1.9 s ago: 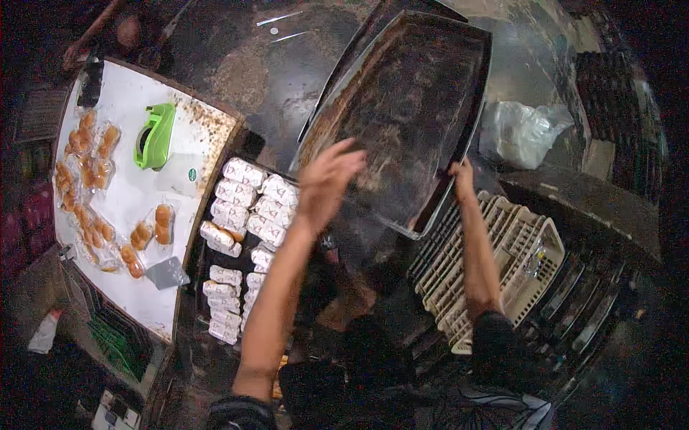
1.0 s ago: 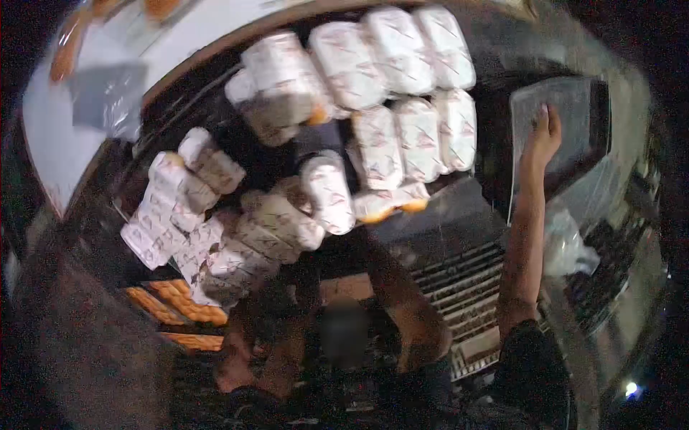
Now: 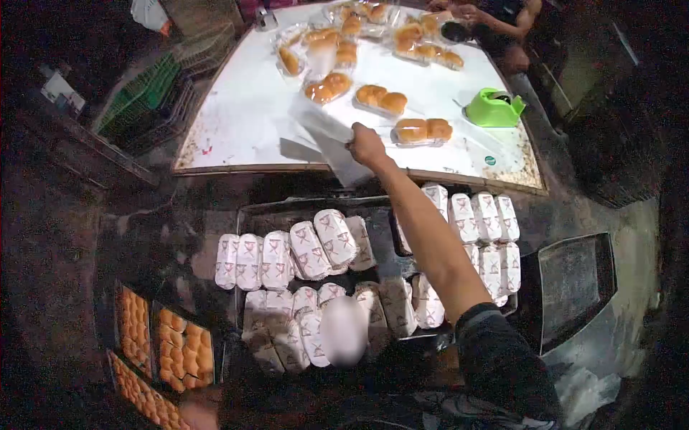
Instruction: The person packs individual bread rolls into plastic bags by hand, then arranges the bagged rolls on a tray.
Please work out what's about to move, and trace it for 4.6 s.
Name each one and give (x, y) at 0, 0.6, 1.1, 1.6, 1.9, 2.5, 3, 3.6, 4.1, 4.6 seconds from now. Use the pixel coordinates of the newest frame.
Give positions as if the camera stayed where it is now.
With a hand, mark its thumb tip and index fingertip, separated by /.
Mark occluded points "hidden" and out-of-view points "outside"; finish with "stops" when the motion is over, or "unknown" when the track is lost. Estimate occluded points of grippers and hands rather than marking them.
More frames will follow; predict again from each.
stack of clear plastic bags: (332, 140) (336, 323) (427, 239) (363, 296) (404, 297) (383, 302) stops
bread roll in paper liner: hidden hidden hidden hidden hidden hidden (356, 306) (342, 274) (355, 351) (385, 380)
clear plastic bag: hidden hidden hidden hidden hidden hidden (375, 342) (282, 299) (297, 336) (371, 344)
left hand: (277, 273)/(275, 265) (285, 310)/(290, 305) (387, 337)/(378, 323) (352, 310)/(352, 296) (352, 312)/(352, 293) (379, 344)/(373, 335) (404, 360)/(399, 355) (271, 302)/(280, 294) (277, 347)/(288, 318) (387, 373)/(363, 328)
right hand: (348, 146)/(354, 137) (353, 346)/(358, 340) (438, 267)/(438, 269) (372, 307)/(365, 309) (411, 304)/(412, 302) (395, 322)/(412, 306) (408, 347)/(401, 344) (342, 295)/(338, 271) (396, 367)/(391, 344) (393, 373)/(407, 343)

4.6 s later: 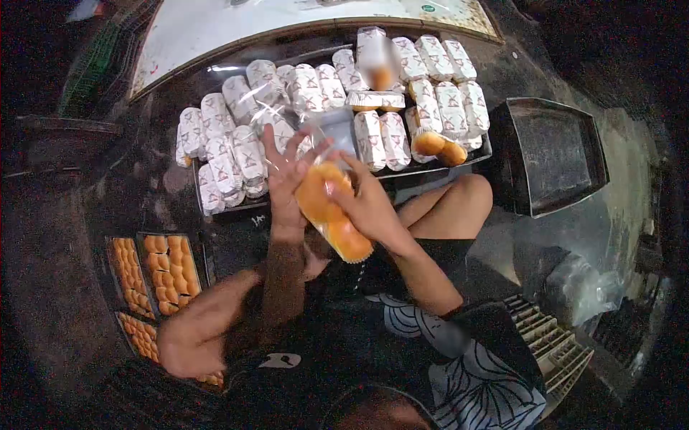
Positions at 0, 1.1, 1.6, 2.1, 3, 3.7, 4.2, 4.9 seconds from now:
bread roll in paper liner: hidden (274, 131) (274, 131) (268, 152) (328, 197) (294, 178) outside hidden
clear plastic bag: hidden (325, 181) (291, 141) (203, 152) (254, 112) (289, 174) outside hidden
left hand: (306, 167)/(276, 125) (332, 182)/(329, 182) (286, 158)/(274, 140) (185, 159)/(192, 144) (232, 124)/(258, 107) (299, 181)/(297, 166) (333, 187)/(334, 170) (349, 194)/(347, 189)
right hand: (329, 186)/(345, 156) (327, 175)/(330, 169) (301, 138)/(294, 132) (277, 138)/(276, 124) (327, 180)/(321, 170) (309, 197)/(327, 158) (309, 17)/outside (355, 191)/(352, 186)

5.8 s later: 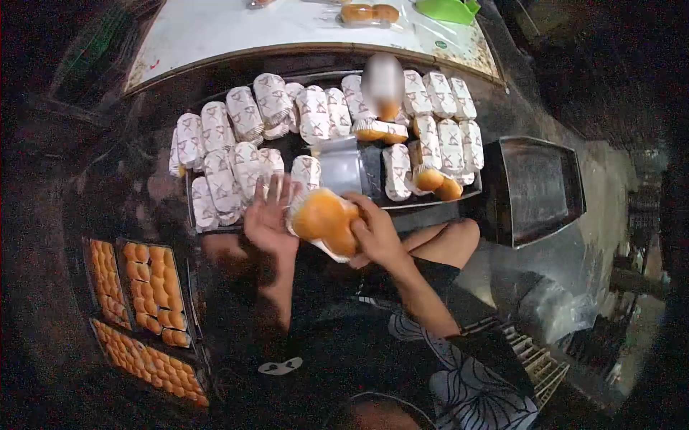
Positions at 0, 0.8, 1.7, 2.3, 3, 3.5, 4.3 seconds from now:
bread roll in paper liner: (325, 223) (294, 201) hidden hidden hidden hidden hidden
bread roll in paper liner: (380, 131) (380, 131) (380, 131) (378, 128) (298, 221) (392, 99) hidden
clear plastic bag: (274, 193) (293, 199) hidden hidden hidden hidden hidden
clear plastic bag: hidden hidden (351, 198) (252, 160) (293, 208) (389, 98) hidden
left hand: (250, 202)/(260, 177) (295, 217)/(309, 201) (361, 213)/(358, 208) (230, 164)/(243, 150) (290, 231)/(295, 188) (353, 228)/(344, 202) (336, 212)/(337, 209)
right hand: (355, 217)/(352, 193) (323, 226)/(331, 195) (370, 208)/(367, 208) (369, 134)/(372, 114) (317, 225)/(343, 191) (329, 107)/(338, 80) (353, 253)/(356, 250)

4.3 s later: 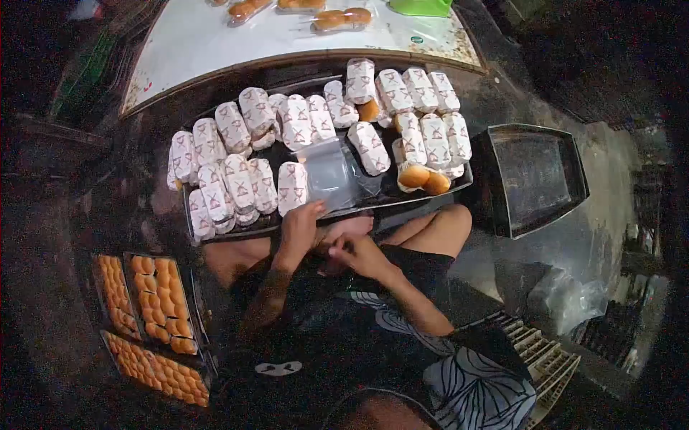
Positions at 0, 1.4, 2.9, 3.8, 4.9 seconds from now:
stack of clear plastic bags: (329, 175) (329, 175) (329, 175) (329, 175) (314, 177)
bread roll in paper liner: (293, 187) (282, 243) hidden hidden hidden
bread roll in paper liner: (368, 147) (368, 147) (368, 147) (300, 231) (339, 18)
clear plastic bag: hidden hidden (289, 176) (268, 198) (337, 18)
left hand: (319, 213)/(320, 210) (241, 220)/(253, 200) (275, 193)/(283, 181) (271, 206)/(257, 179) (306, 179)/(296, 166)
right hand: (336, 252)/(341, 249) (266, 227)/(294, 195) (314, 197)/(304, 184) (295, 218)/(313, 201) (319, 171)/(337, 159)

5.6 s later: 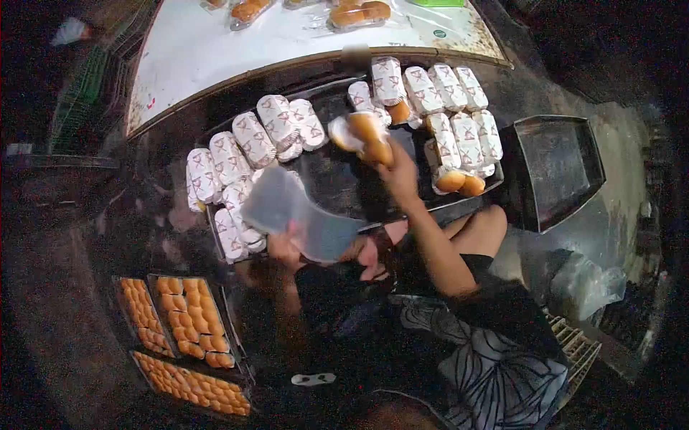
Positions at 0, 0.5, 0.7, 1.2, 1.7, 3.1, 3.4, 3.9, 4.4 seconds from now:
stack of clear plastic bags: (296, 215) (339, 187) (342, 184) stops
bread roll in paper liner: (368, 138) (412, 157) (412, 157) (412, 157) (412, 157) (412, 157) (412, 157) (412, 157) (374, 173)
bread roll in paper liner: (347, 134) (370, 190) (392, 167) (387, 170) (391, 177) hidden hidden hidden hidden
clear plastic bag: hidden hidden hidden hidden hidden hidden (343, 224) (355, 218) (267, 222)
left hand: (297, 212)/(293, 200) (324, 185)/(312, 174) (326, 179)/(310, 167) (356, 240)/(344, 222) (380, 247)/(377, 239) (347, 236)/(348, 223) (335, 235)/(330, 235) (359, 239)/(354, 222) (255, 231)/(253, 213)
right hand: (378, 159)/(386, 137) (390, 183)/(381, 165) (396, 170)/(401, 150) (392, 192)/(402, 187) (384, 214)/(372, 212) (347, 183)/(352, 170) (341, 232)/(339, 204) (372, 213)/(357, 202) (382, 191)/(380, 170)

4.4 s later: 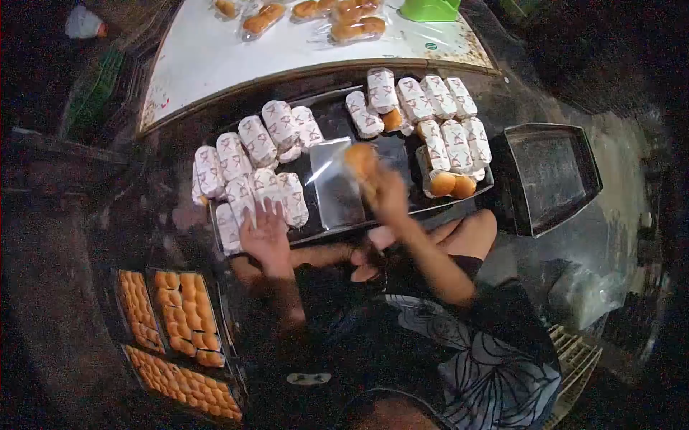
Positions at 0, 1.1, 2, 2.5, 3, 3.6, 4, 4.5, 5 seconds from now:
bread roll in paper liner: (364, 170) (301, 220) (322, 89) hidden hidden hidden hidden hidden hidden
bread roll in paper liner: (452, 185) (452, 185) (452, 185) (452, 185) (449, 183) (349, 230) (333, 231) (326, 223) (294, 223)
clear plastic bag: (264, 210) (286, 210) (322, 86) hidden hidden hidden hidden hidden hidden
clear plastic bag: hidden hidden hidden (351, 218) (313, 203) (325, 199) (325, 212) (301, 202) (288, 215)
left hand: (252, 216)/(252, 202) (266, 217)/(271, 192) (341, 223)/(333, 208) (353, 229)/(350, 228) (297, 202)/(305, 192) (320, 209)/(309, 185) (296, 233)/(327, 199) (308, 229)/(323, 203) (272, 224)/(295, 197)
right hand: (372, 188)/(371, 168) (321, 246)/(310, 220) (329, 94)/(332, 74) (356, 230)/(350, 229) (444, 188)/(455, 171) (340, 223)/(377, 176) (332, 223)/(366, 188) (331, 236)/(355, 203) (317, 251)/(332, 211)

